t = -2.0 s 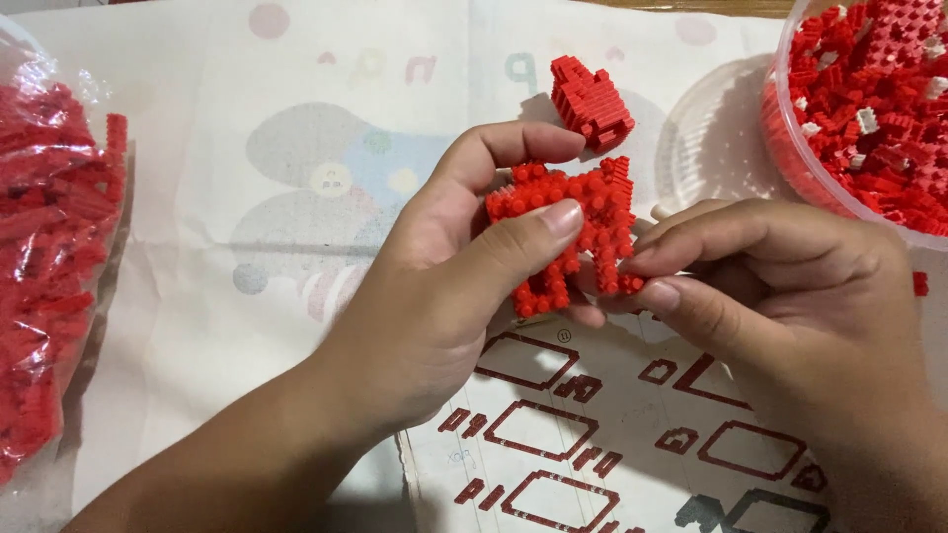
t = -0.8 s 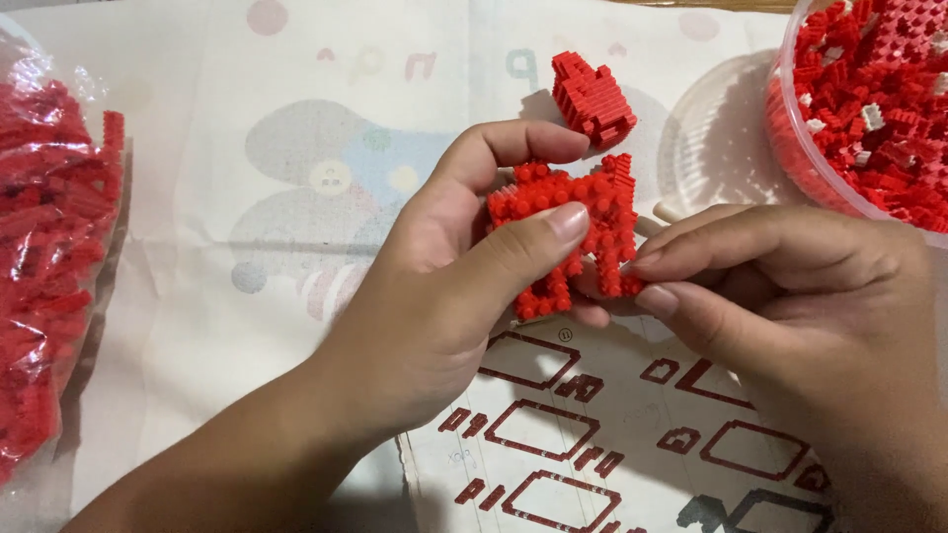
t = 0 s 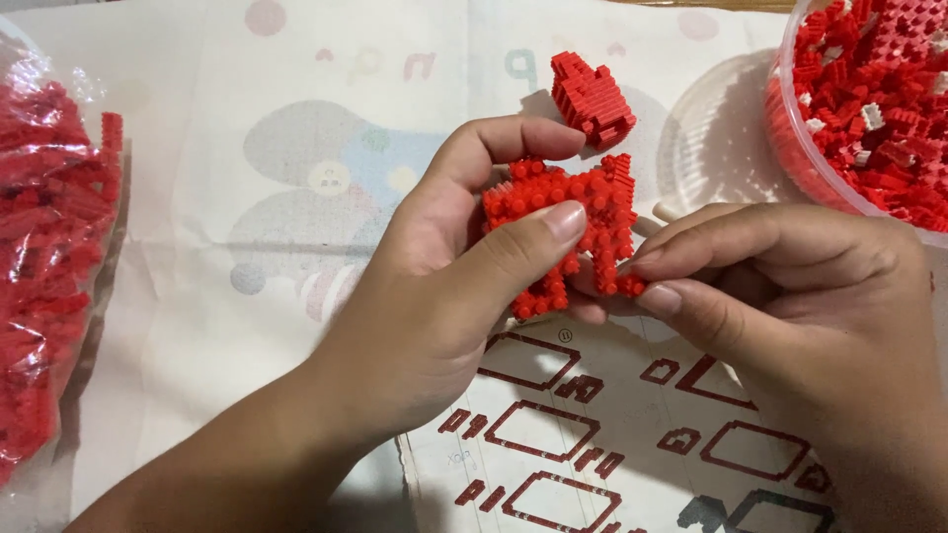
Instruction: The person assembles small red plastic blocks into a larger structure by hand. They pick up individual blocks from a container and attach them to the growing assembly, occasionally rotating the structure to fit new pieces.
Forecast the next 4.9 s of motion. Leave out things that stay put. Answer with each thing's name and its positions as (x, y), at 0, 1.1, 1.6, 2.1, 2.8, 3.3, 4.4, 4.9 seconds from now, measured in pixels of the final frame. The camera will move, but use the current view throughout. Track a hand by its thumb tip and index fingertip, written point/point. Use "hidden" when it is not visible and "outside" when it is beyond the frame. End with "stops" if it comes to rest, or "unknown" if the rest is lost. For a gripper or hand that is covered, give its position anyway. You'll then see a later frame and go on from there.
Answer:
partly built red block assembly: (560, 232) (560, 238) (563, 239) (561, 240) (563, 244) (565, 247) (528, 220) (516, 209)
small red block: (631, 284) (625, 290) (625, 290) (618, 289) (615, 292) (636, 297) (597, 273) (576, 256)
left hand: (558, 224)/(583, 142) (568, 232)/(588, 151) (570, 235)/(591, 155) (568, 240)/(589, 158) (573, 245)/(593, 163) (562, 234)/(590, 160) (509, 202)/(555, 122) (491, 179)/(530, 108)
right hand: (657, 306)/(664, 273) (653, 312)/(661, 279) (651, 311)/(660, 278) (644, 314)/(654, 288) (639, 315)/(653, 301) (711, 296)/(681, 270) unknown

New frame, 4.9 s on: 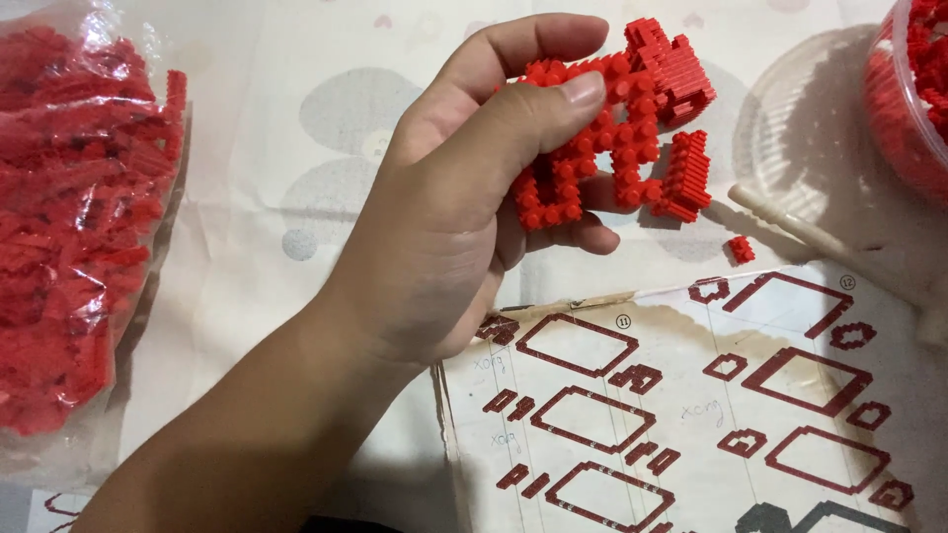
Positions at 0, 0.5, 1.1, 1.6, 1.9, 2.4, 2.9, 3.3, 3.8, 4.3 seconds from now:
partly built red block assembly: (587, 141) (601, 156) (590, 170) (580, 176) (581, 178) (571, 178) (565, 179) (567, 179) (576, 176) (582, 178)
small red block: (652, 191) (666, 212) (646, 228) (625, 222) (623, 229) (617, 224) (612, 224) (612, 223) (623, 224) (627, 228)
left hand: (570, 91)/(606, 36) (607, 118)/(647, 36) (594, 135)/(636, 58) (585, 153)/(621, 81) (586, 151)/(622, 83) (580, 150)/(615, 80) (572, 151)/(612, 81) (575, 150)/(611, 75) (586, 149)/(623, 73) (589, 149)/(629, 82)

